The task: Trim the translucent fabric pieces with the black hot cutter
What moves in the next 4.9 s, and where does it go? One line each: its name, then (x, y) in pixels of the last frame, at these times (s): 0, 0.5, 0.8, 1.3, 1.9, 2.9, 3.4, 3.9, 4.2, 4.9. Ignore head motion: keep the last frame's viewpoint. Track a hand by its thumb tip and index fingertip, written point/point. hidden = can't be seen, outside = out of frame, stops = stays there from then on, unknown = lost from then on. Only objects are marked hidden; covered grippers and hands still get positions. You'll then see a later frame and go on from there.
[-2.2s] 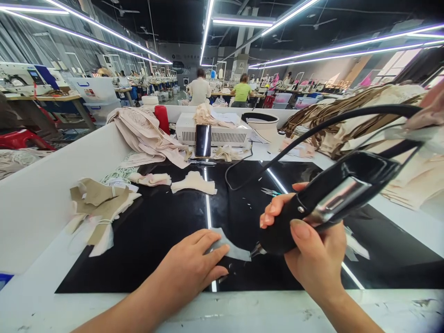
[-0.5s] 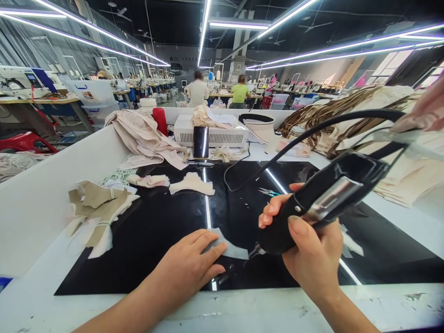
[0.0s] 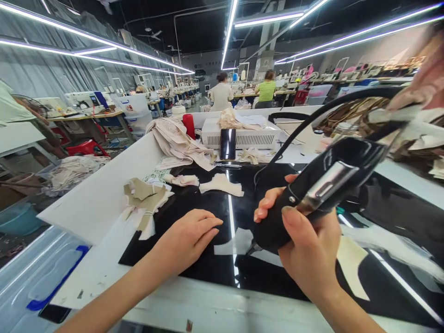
black hot cutter: (321, 191) (265, 188) (260, 189) (264, 193) (312, 194) (298, 186) (304, 187) (301, 188) (302, 188) (295, 204)
translucent fabric piece: (243, 244) (243, 244) (243, 244) (243, 244) (247, 251) (251, 256) (251, 257) (251, 257) (250, 257) (242, 265)
left hand: (216, 232)/(224, 226) (205, 234)/(212, 235) (206, 236)/(214, 236) (207, 236)/(215, 235) (219, 264)/(228, 263) (242, 293)/(251, 239) (241, 297)/(252, 240) stops
right hand: (279, 204)/(288, 183) (233, 204)/(245, 184) (230, 202)/(241, 186) (233, 208)/(242, 190) (281, 207)/(285, 185) (266, 202)/(274, 181) (268, 206)/(276, 183) (266, 202)/(275, 182) (268, 206)/(275, 186) (260, 223)/(263, 196)

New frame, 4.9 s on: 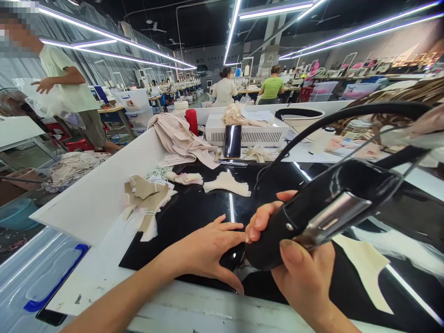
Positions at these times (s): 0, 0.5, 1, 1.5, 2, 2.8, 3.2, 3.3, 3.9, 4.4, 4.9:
black hot cutter: (323, 211) (363, 189) (360, 192) (344, 192) (328, 191) (316, 195) (313, 199) (314, 201) (314, 215) (321, 214) (359, 189)
translucent fabric piece: (248, 268) (256, 257) (227, 260) (227, 248) (233, 253) (230, 255) (230, 257) (230, 256) (231, 259) (235, 255) (249, 248)
left hand: (249, 304)/(263, 242) (240, 273)/(237, 263) (220, 227)/(221, 233) (221, 228)/(228, 226) (239, 257)/(248, 242) (233, 295)/(250, 252) (234, 297)/(250, 253) (234, 297)/(248, 255) (234, 294)/(251, 254) (234, 279)/(250, 250) (241, 259)/(247, 263)
right hand: (280, 231)/(280, 199) (314, 208)/(314, 175) (309, 208)/(310, 182) (297, 209)/(297, 183) (283, 205)/(290, 183) (269, 212)/(278, 190) (272, 215)/(278, 191) (271, 218)/(277, 193) (270, 238)/(273, 206) (276, 237)/(277, 203) (311, 199)/(322, 182)

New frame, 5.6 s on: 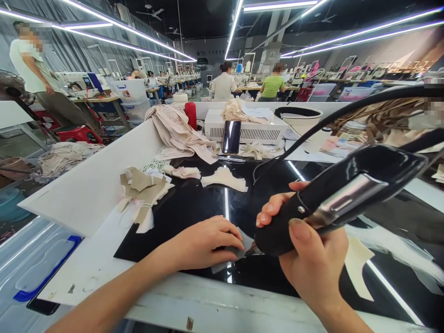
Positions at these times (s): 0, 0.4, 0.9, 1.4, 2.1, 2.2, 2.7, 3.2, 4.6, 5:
black hot cutter: (337, 197) (339, 187) (333, 196) (335, 209) (365, 186) (353, 187) (342, 189) (347, 187) (381, 176) (381, 176)
translucent fabric piece: (239, 244) (243, 242) (242, 241) (241, 240) (241, 248) (240, 249) (241, 248) (242, 247) (241, 245) (231, 220)
left hand: (238, 261)/(246, 256) (238, 265)/(248, 253) (239, 278)/(250, 256) (242, 278)/(249, 258) (248, 277)/(257, 246) (246, 276)/(256, 245) (247, 277)/(255, 245) (245, 276)/(254, 246) (240, 236)/(238, 234) (231, 217)/(225, 207)
right hand: (287, 214)/(292, 189) (288, 200)/(297, 182) (289, 209)/(294, 188) (285, 225)/(287, 199) (311, 193)/(320, 178) (302, 192)/(312, 176) (300, 192)/(309, 177) (306, 186)/(317, 174) unknown

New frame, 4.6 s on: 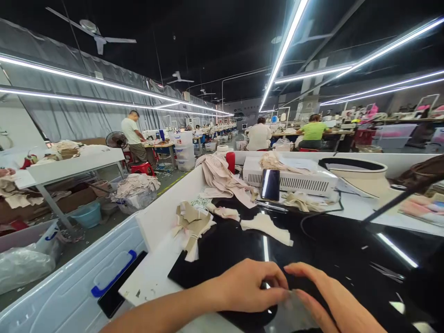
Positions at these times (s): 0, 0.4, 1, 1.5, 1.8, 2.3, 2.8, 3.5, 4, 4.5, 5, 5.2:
translucent fabric piece: (291, 313) (276, 274) (264, 223) (263, 223) (261, 224) (270, 223) hidden hidden hidden hidden hidden hidden
left hand: (288, 299)/(286, 296) (276, 269)/(268, 257) (259, 219)/(257, 210) (263, 219)/(260, 212) (262, 220)/(258, 212) (267, 229)/(273, 229) outside outside outside outside outside outside

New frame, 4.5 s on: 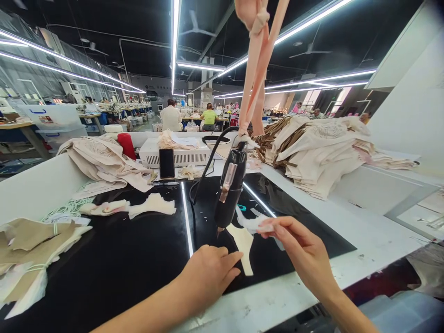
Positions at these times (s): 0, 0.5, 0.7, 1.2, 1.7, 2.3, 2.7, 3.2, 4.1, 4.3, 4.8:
translucent fabric piece: (255, 223) (213, 299) (205, 291) (174, 279) (163, 271) (163, 266) (166, 259) (163, 263) stops
translucent fabric piece: hidden hidden hidden hidden hidden hidden hidden hidden hidden (259, 224) (283, 220)
left hand: (234, 269)/(240, 263) (221, 266)/(221, 273) (211, 273)/(206, 273) (180, 257)/(172, 266) (163, 254)/(158, 256) (165, 248)/(160, 253) (163, 243)/(166, 242) (155, 230)/(156, 230) stops
right hand: (275, 224)/(268, 229) (232, 279)/(223, 291) (216, 268)/(213, 260) unknown

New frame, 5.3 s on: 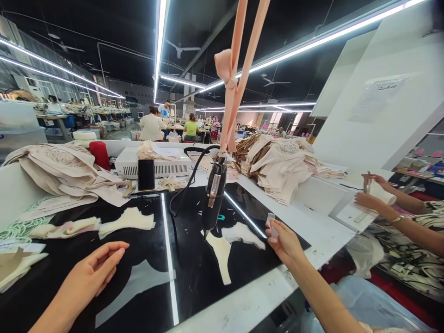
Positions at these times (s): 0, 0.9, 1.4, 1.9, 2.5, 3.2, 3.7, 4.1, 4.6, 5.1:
translucent fabric piece: (271, 227) (141, 306) (140, 306) (146, 281) (151, 276) (158, 268) (155, 269) (152, 280) (154, 296) (164, 296)
left hand: (127, 246)/(128, 244) (139, 278)/(141, 287) (143, 273)/(137, 285) (140, 263)/(130, 276) (142, 265)/(130, 274) (142, 261)/(138, 267) (137, 260)/(133, 267) (146, 275)/(141, 279) (151, 288)/(148, 283) (157, 286)/(154, 292)
right hand: (268, 215)/(265, 215) (133, 289)/(138, 301) (136, 293)/(137, 303) (150, 283)/(153, 283) (164, 269)/(163, 285) (169, 266)/(172, 275) unknown

